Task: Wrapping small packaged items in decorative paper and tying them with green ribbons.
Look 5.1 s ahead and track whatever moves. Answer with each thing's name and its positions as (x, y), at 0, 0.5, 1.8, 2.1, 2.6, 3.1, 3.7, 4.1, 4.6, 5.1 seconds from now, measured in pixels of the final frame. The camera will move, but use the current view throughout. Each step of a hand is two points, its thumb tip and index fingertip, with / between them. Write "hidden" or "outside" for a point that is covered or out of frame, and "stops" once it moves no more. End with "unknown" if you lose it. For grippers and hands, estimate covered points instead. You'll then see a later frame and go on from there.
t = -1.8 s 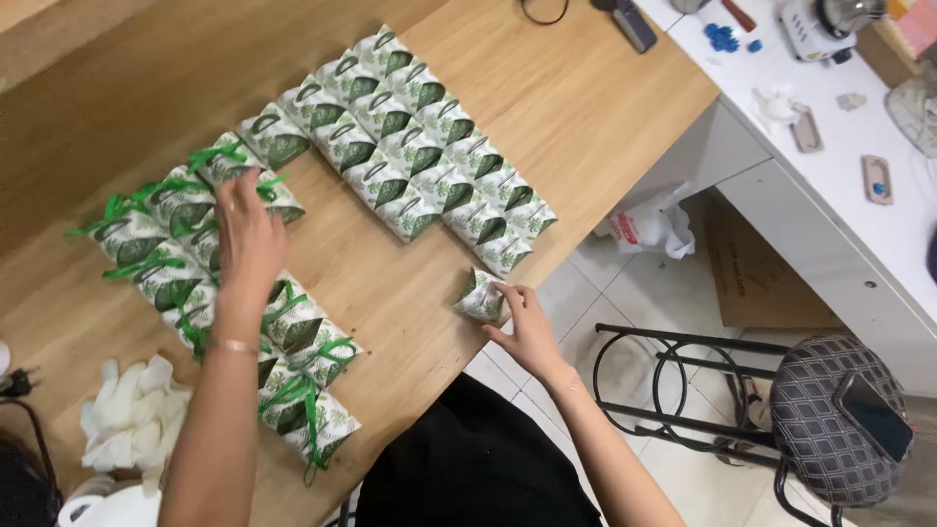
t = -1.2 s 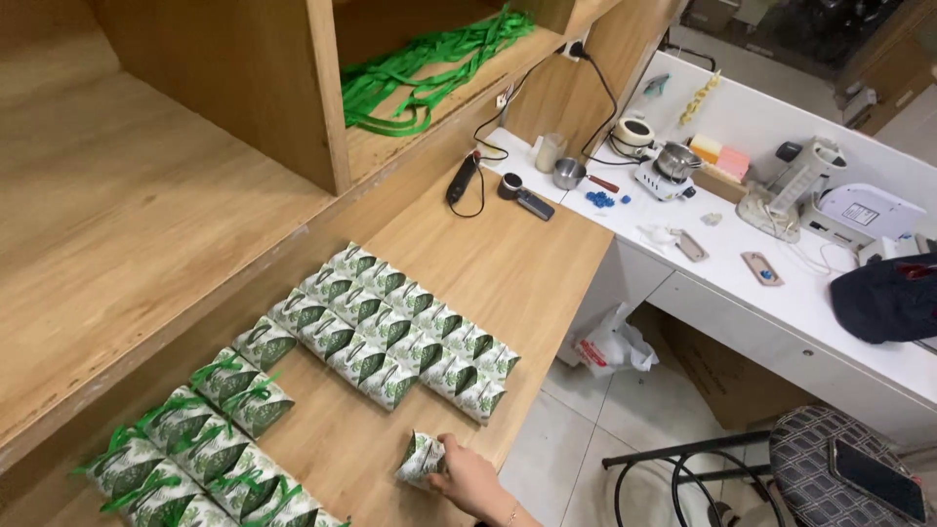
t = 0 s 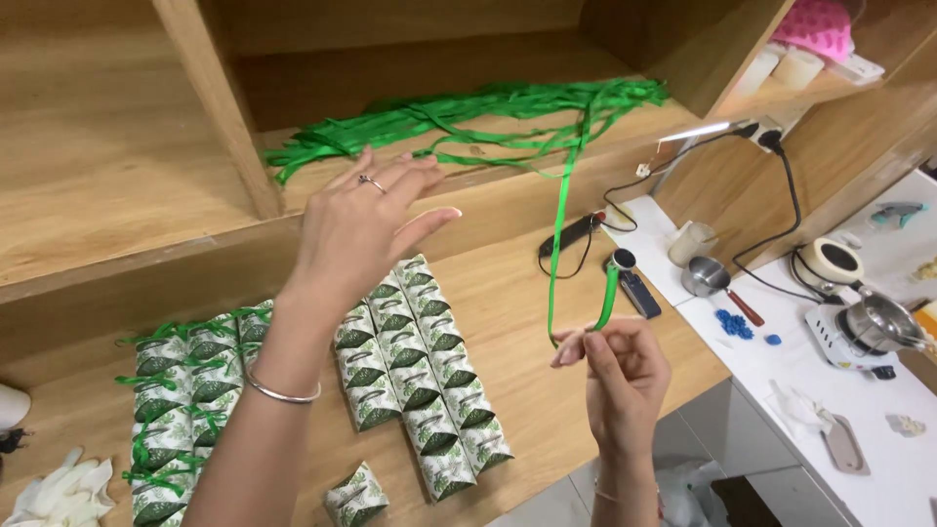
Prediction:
leaf-patterned gift box: (356, 495) (356, 495) (294, 458) (276, 472) (188, 512) stops
green ribbon: (556, 278) (523, 469) (376, 438) (371, 455) (357, 451) (338, 454) (341, 435) (336, 446) (330, 452) (330, 461)
right hand: (590, 338)/(588, 333) (545, 453)/(545, 454) (369, 459)/(368, 457) (366, 466)/(367, 465) (399, 484)/(403, 471) (393, 479)/(383, 443) (351, 449)/(343, 449) (336, 463)/(338, 456) (331, 476)/(338, 458) (347, 472)/(342, 455)

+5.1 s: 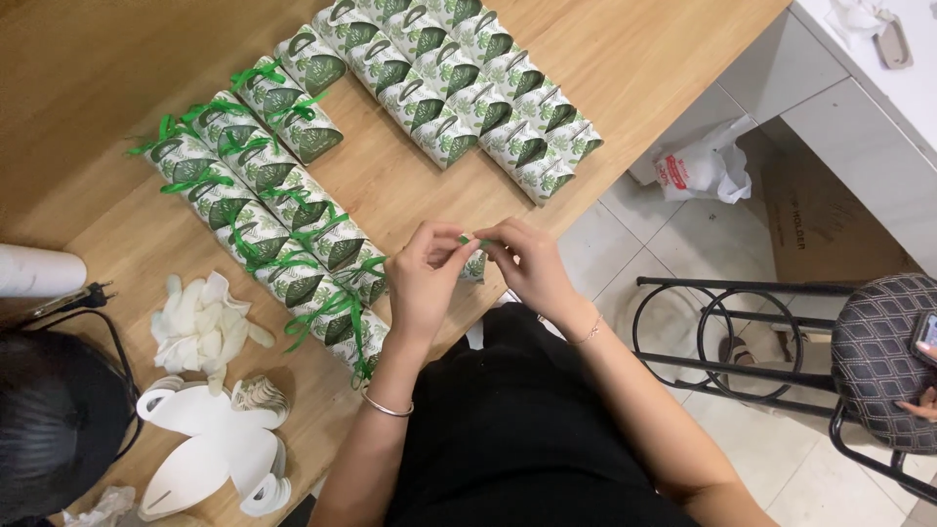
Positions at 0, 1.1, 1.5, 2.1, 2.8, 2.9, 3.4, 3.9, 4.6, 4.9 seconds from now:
leaf-patterned gift box: (471, 265) (471, 265) (456, 249) (452, 261) (455, 267) (453, 269) (451, 262) (441, 267) stops
green ribbon: (468, 242) (467, 257) (461, 248) (462, 258) (458, 255) (457, 254) (452, 243) (444, 248) (444, 245) (446, 253)
left hand: (473, 242)/(461, 233) (354, 243)/(330, 239) (337, 254)/(321, 260) (444, 266)/(436, 254) (442, 254)/(449, 242) (441, 254)/(446, 241) (446, 257)/(433, 244) (444, 260)/(442, 250) stops
right hand: (487, 248)/(478, 234) (581, 266)/(582, 276) (580, 237)/(591, 240) (477, 271)/(483, 255) (480, 239)/(465, 244) (478, 237)/(461, 240) (465, 241)/(464, 229) (451, 258)/(449, 254) (448, 249)/(449, 232) (454, 256)/(447, 244)

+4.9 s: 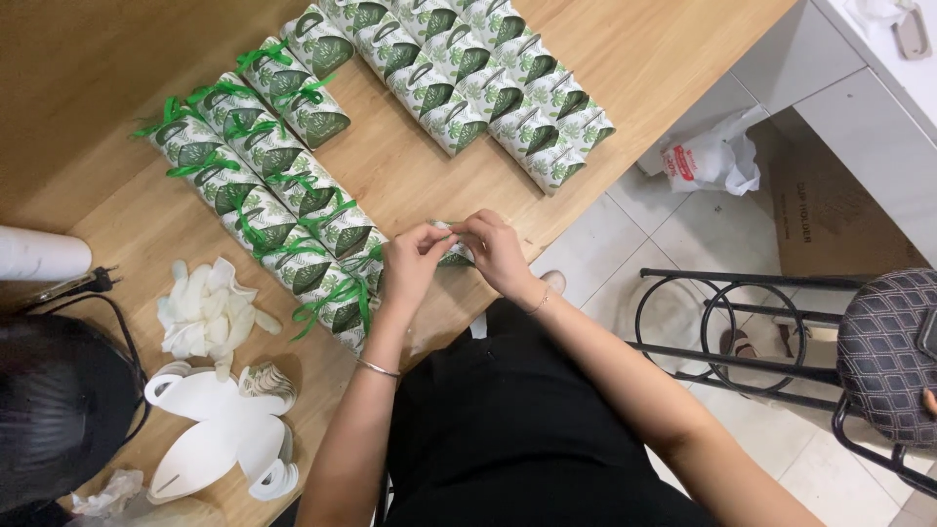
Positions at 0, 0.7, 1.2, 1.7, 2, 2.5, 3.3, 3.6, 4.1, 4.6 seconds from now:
leaf-patterned gift box: (454, 246) (450, 243) (454, 248) (459, 248) (415, 161) (366, 158) (365, 130) stops
green ribbon: (452, 237) (453, 246) (455, 243) (470, 255) (426, 170) (376, 153) (361, 119) stops
green ribbon: hidden hidden hidden hidden hidden hidden hidden outside (747, 48) (663, 111)
left hand: (451, 238)/(447, 234) (449, 237)/(452, 245) (432, 241)/(423, 243) (460, 259)/(450, 234) (419, 183)/(398, 171) (369, 175)/(357, 142) outside outside outside (653, 114)/(653, 120)
right hand: (461, 240)/(454, 227) (460, 247)/(464, 245) (495, 243)/(501, 247) (528, 268)/(525, 271) (535, 284)/(530, 286) (550, 306)/(547, 309) outside outside (790, 46)/(791, 37) (700, 97)/(684, 91)

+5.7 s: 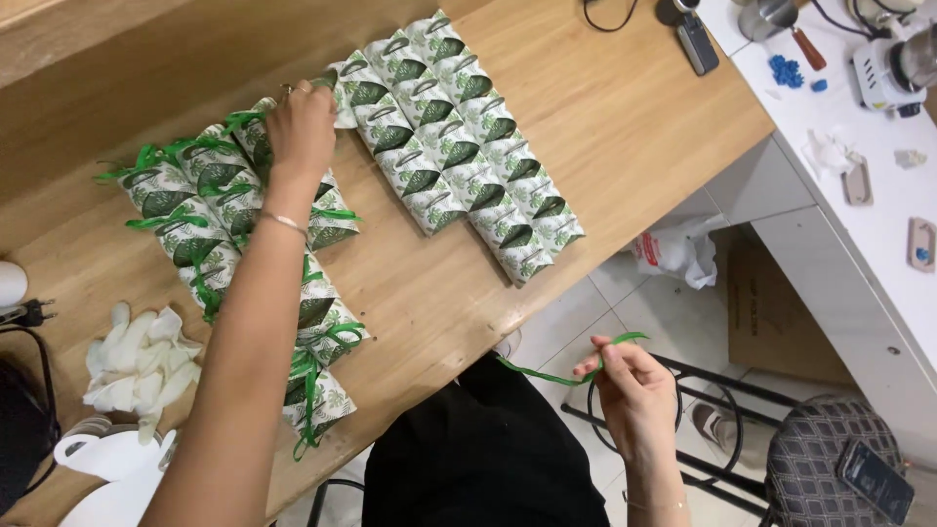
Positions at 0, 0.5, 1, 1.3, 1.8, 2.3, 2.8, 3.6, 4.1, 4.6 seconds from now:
leaf-patterned gift box: (335, 102) (451, 317) (458, 338) (459, 351) (464, 374) (464, 374) (464, 374) (464, 374) (464, 374) (468, 355)
green ribbon: (571, 376) (506, 316) (461, 337) (461, 341) (450, 339) (458, 342) (472, 325) (469, 331) (471, 343) (464, 345)
left hand: (328, 109)/(326, 108) (448, 312)/(443, 311) (454, 344)/(457, 327) (454, 346)/(451, 335) (383, 322)/(384, 323) (426, 332)/(417, 314) (465, 333)/(458, 313) (467, 330)/(469, 326) (468, 342)/(466, 337) (460, 329)/(469, 336)
right hand: (610, 350)/(593, 344) (514, 311)/(513, 310) (467, 341)/(467, 340) (469, 347)/(463, 342) (505, 343)/(501, 337) (500, 347)/(488, 331) (486, 330)/(476, 330) (477, 348)/(478, 330) (477, 346)/(480, 339) (485, 338)/(482, 347)

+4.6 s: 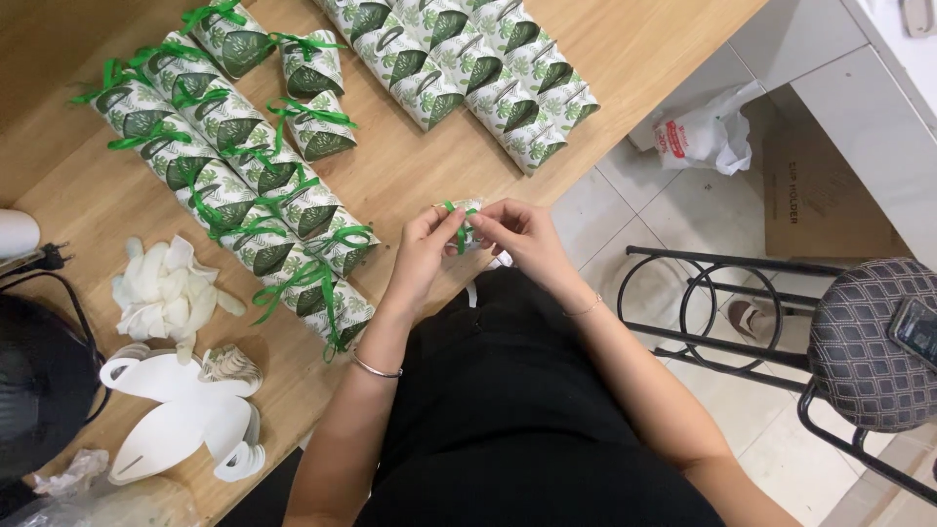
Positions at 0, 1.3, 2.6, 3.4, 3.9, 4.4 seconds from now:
left hand: (456, 212)/(467, 220) (438, 243)/(410, 211) (457, 222)/(457, 216) (465, 229)/(460, 206) (459, 222)/(457, 220) (463, 226)/(459, 222)
right hand: (482, 215)/(481, 227) (503, 241)/(512, 211) (482, 219)/(472, 212) (475, 225)/(472, 219) (473, 230)/(463, 213) (477, 225)/(474, 219)

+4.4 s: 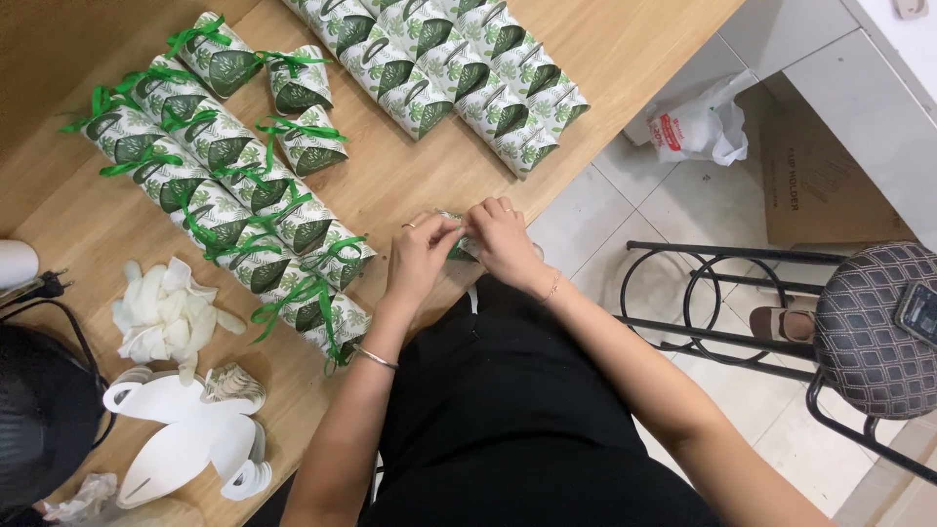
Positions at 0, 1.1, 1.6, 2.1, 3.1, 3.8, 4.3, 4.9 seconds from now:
leaf-patterned gift box: (460, 239) (459, 242) (452, 250) (435, 234) (351, 204) stops
leaf-patterned gift box: (299, 79) (299, 79) (299, 79) (290, 83) (292, 141) stops
green ribbon: (460, 234) (463, 239) (463, 246) (430, 220) (344, 197) stops
left hand: (458, 230)/(453, 226) (445, 237)/(445, 239) (380, 198)/(363, 167) (284, 71)/(289, 61) (486, 184)/(488, 172) outside outside outside
right hand: (471, 228)/(468, 222) (490, 243)/(500, 241) (487, 257)/(496, 227) (451, 225)/(443, 214) (530, 151)/(527, 126) outside outside outside

